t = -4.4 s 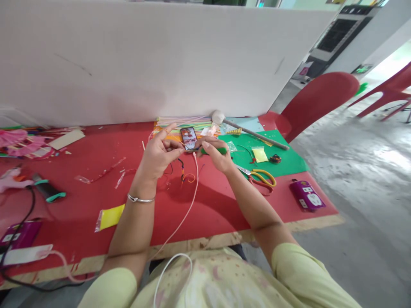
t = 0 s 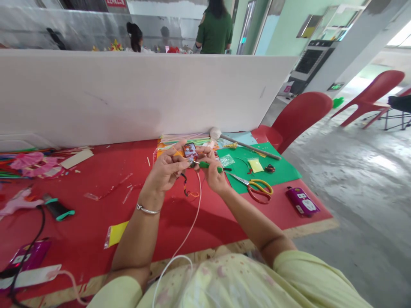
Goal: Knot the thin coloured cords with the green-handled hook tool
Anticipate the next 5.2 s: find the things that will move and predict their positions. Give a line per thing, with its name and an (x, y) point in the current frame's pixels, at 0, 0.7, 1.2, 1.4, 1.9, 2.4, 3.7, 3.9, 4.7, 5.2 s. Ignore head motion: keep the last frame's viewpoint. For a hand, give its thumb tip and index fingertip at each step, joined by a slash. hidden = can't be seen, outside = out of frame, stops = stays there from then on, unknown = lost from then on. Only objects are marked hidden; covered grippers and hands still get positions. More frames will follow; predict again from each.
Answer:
green-handled hook tool: hidden (222, 171) (214, 167) (214, 167) (212, 165) (215, 165) (224, 180) (226, 177) (221, 171) (218, 169)
partly knotted coloured cords: (192, 167) (197, 169) (199, 166) (200, 165) (198, 166) (198, 167) (201, 172) (201, 172) (204, 168) (203, 167)
left hand: (190, 164)/(185, 140) (192, 168)/(194, 150) (202, 162)/(197, 146) (204, 160)/(196, 144) (200, 160)/(193, 146) (199, 161)/(197, 149) (200, 169)/(201, 159) (200, 170)/(201, 162) (206, 164)/(203, 157) (205, 163)/(201, 156)

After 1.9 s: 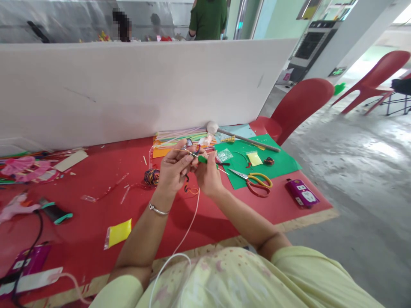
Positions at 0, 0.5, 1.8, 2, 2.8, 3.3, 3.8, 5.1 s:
green-handled hook tool: (207, 162) (211, 162) (220, 177) (223, 174) (217, 167) (214, 165) (221, 167) (216, 164)
left hand: (193, 157)/(187, 142) (193, 158)/(191, 145) (195, 166)/(195, 156) (195, 168)/(196, 159) (201, 161)/(198, 153) (200, 160)/(196, 152) (195, 168)/(198, 158) (196, 161)/(195, 154)
right hand: (215, 147)/(196, 152) (214, 153)/(198, 159) (208, 179)/(205, 169) (214, 178)/(206, 171) (210, 161)/(203, 170) (212, 159)/(200, 167) (217, 172)/(205, 168) (211, 156)/(203, 166)

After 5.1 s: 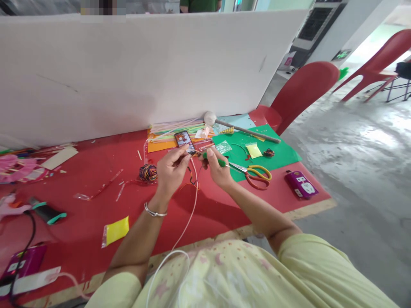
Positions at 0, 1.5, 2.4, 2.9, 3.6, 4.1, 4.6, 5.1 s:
green-handled hook tool: (214, 159) (213, 155) (214, 157) (216, 155) (220, 157) (216, 168) (209, 172) (208, 171)
left hand: (192, 156)/(191, 148) (197, 163)/(196, 155) (196, 163)/(196, 155) (194, 163)/(195, 157) (191, 162)/(195, 157) (192, 157)/(191, 152) (191, 155)/(188, 147) (190, 161)/(189, 154)
right hand: (208, 151)/(200, 161) (207, 145)/(207, 155) (208, 149)/(209, 158) (208, 149)/(204, 159) (208, 151)/(204, 164) (201, 163)/(197, 164) (195, 174)/(193, 160) (194, 174)/(194, 160)

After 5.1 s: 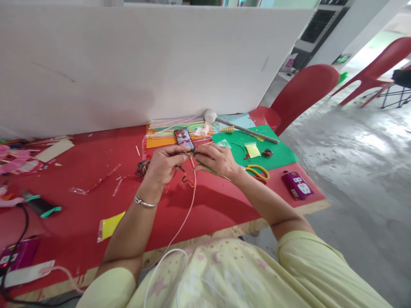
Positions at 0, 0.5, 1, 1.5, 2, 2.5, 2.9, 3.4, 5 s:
green-handled hook tool: (208, 169) (212, 173) (222, 161) (213, 153) (213, 154) (208, 155) (211, 156) (215, 160) hidden
left hand: (191, 157)/(190, 150) (190, 158)/(190, 154) (193, 161)/(194, 158) (195, 156)/(192, 141) (198, 152)/(194, 142) (193, 148)/(186, 138) (192, 154)/(189, 140) (190, 157)/(190, 145) (196, 151)/(192, 141)
right hand: (194, 171)/(194, 157) (200, 169)/(196, 161) (211, 158)/(203, 165) (213, 141)/(203, 156) (212, 143)/(198, 149) (210, 143)/(195, 148) (217, 143)/(196, 149) (215, 159)/(198, 162) unknown

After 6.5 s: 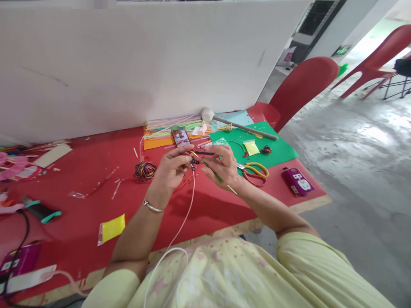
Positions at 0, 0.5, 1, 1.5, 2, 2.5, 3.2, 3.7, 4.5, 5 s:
green-handled hook tool: (215, 173) (215, 176) (223, 171) (223, 172) (221, 167) (221, 172) (230, 171) (225, 178) (223, 176) (219, 174)
partly knotted coloured cords: (195, 160) (193, 160) (196, 160) (198, 160) (200, 158) (198, 161) (199, 169) (199, 166) (201, 163) (204, 156)
left hand: (192, 159)/(192, 149) (191, 160)/(192, 152) (196, 158)/(196, 152) (200, 158)/(198, 150) (203, 157)/(199, 148) (199, 160)/(199, 152) (200, 167)/(201, 160) (202, 164)/(204, 156) (204, 163)/(204, 153) (207, 158)/(201, 146)
right hand: (203, 171)/(198, 162) (202, 172)/(202, 165) (210, 171)/(204, 162) (210, 170)/(204, 161) (208, 166)/(202, 159) (209, 177)/(207, 164) (218, 174)/(210, 170) (213, 177)/(211, 171) (213, 175)/(212, 168) (208, 169)/(208, 161)

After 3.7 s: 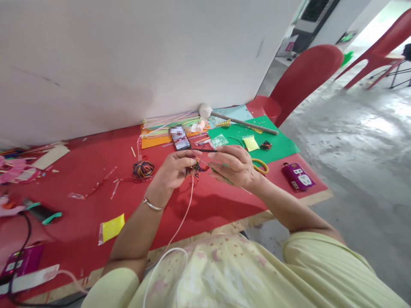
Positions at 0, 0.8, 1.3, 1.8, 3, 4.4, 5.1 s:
green-handled hook tool: (222, 176) (221, 174) (216, 173) (212, 170) (236, 169) (227, 167) (227, 167)
partly knotted coloured cords: (196, 165) (197, 162) (200, 154) (199, 153) (192, 163) (196, 159) (197, 159)
left hand: (198, 162)/(200, 154) (201, 161)/(201, 151) (203, 156)/(197, 144) (200, 154)/(194, 142) (193, 162)/(197, 151) (196, 156)/(193, 152) (198, 157)/(196, 153)
right hand: (211, 175)/(207, 170) (210, 173)/(209, 166) (205, 168)/(204, 159) (202, 165)/(200, 156) (221, 168)/(213, 166) (212, 162)/(205, 163) (211, 163)/(205, 163)

